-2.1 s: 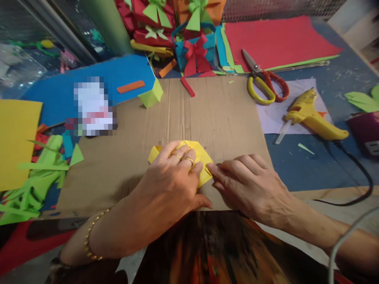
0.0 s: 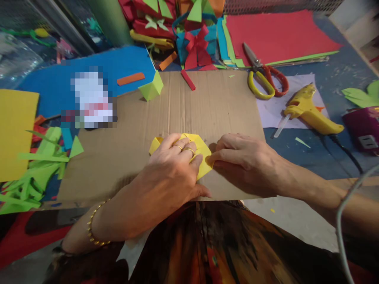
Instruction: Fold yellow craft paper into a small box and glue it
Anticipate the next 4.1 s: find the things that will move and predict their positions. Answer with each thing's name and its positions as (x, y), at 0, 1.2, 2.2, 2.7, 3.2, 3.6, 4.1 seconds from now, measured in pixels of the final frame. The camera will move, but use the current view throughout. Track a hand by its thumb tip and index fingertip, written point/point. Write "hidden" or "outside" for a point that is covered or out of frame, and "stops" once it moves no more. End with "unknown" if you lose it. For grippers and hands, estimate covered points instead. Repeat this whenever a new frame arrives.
right hand: (215, 160)/(212, 166) (210, 164)/(213, 170) (218, 167)/(211, 164) (221, 168)/(210, 166) (215, 170)/(212, 166) stops

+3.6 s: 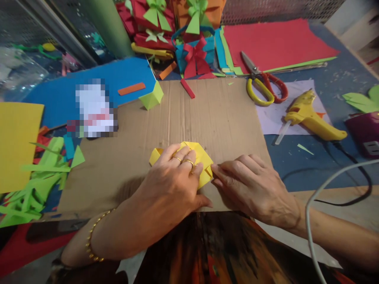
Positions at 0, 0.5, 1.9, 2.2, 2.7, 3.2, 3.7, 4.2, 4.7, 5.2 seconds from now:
left hand: (210, 193)/(198, 173) (212, 192)/(199, 176) (214, 197)/(200, 170) (212, 199)/(198, 173) (212, 200)/(198, 171) (218, 200)/(201, 171) (210, 200)/(200, 175) (209, 202)/(204, 173) (209, 205)/(207, 168) (211, 205)/(202, 170)
right hand: (215, 179)/(211, 173) (214, 180)/(212, 175) (212, 166)/(213, 175) (211, 165)/(209, 169) (212, 165)/(214, 170) (208, 164)/(215, 166) (221, 169)/(215, 168) (221, 175)/(212, 168) (221, 177)/(211, 167) (226, 184)/(211, 175)

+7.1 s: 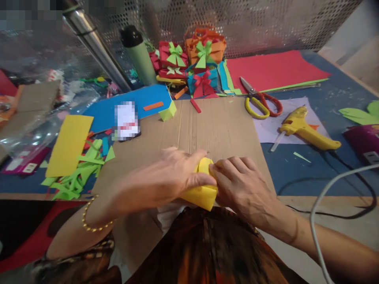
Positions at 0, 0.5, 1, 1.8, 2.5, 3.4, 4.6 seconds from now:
folded yellow paper box: (199, 183) (194, 181) (195, 181) (205, 175) (210, 171) (207, 175) (206, 175)
left hand: (220, 180)/(203, 166) (192, 179)/(190, 174) (184, 194)/(188, 170) (204, 208)/(198, 168) (227, 191)/(212, 161) (220, 185)/(206, 162) (216, 184)/(205, 159)
right hand: (210, 181)/(212, 178) (215, 182)/(212, 179) (216, 182)/(212, 178) (225, 170)/(211, 163) (224, 169)/(212, 159) (225, 158)/(223, 161) (216, 154)/(217, 157)

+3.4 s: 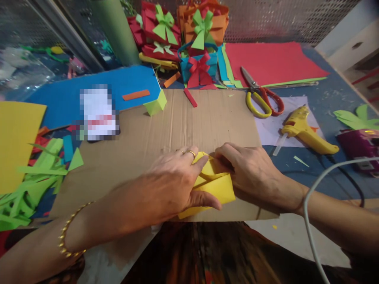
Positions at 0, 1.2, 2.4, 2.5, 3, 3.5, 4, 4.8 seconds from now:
left hand: (228, 206)/(204, 169) (218, 197)/(202, 164) (218, 205)/(205, 155) (207, 202)/(201, 155) (208, 252)/(190, 174) (212, 242)/(193, 169) (220, 243)/(200, 162) (218, 199)/(198, 162)
right hand: (225, 163)/(222, 167) (214, 158)/(215, 162) (214, 159)/(206, 156) (214, 160)/(207, 158) (217, 163)/(211, 162) (220, 167)/(211, 164) (220, 169)/(205, 161) (218, 170)/(206, 162)

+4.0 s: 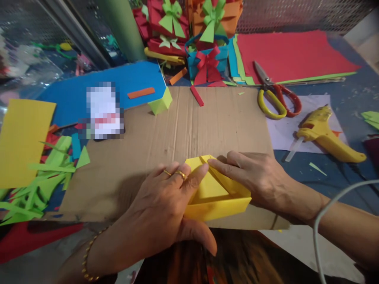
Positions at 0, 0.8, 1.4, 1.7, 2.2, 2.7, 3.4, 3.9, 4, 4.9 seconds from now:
left hand: (222, 256)/(204, 165) (222, 207)/(203, 165) (225, 207)/(203, 168) (229, 209)/(204, 168) (229, 210)/(203, 168) (230, 211)/(203, 168) (230, 206)/(202, 168) (231, 206)/(204, 168) (231, 205)/(203, 167) (214, 250)/(191, 171)
right hand: (225, 174)/(209, 164) (223, 175)/(210, 165) (227, 165)/(222, 170) (223, 168)/(213, 163) (227, 166)/(217, 166) (227, 168)/(214, 164) (218, 159)/(212, 161) stops

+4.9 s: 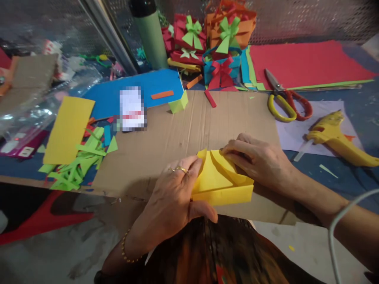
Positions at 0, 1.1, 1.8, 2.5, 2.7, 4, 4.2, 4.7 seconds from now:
left hand: (222, 220)/(203, 161) (214, 200)/(202, 165) (216, 196)/(200, 165) (214, 195)/(200, 165) (212, 191)/(201, 165) stops
right hand: (228, 153)/(223, 155) (230, 153)/(221, 154) (230, 158)/(230, 158) (230, 158)/(229, 164) (231, 160)/(228, 164) (232, 165)/(226, 169) (233, 164)/(226, 169) (229, 166)/(224, 169)

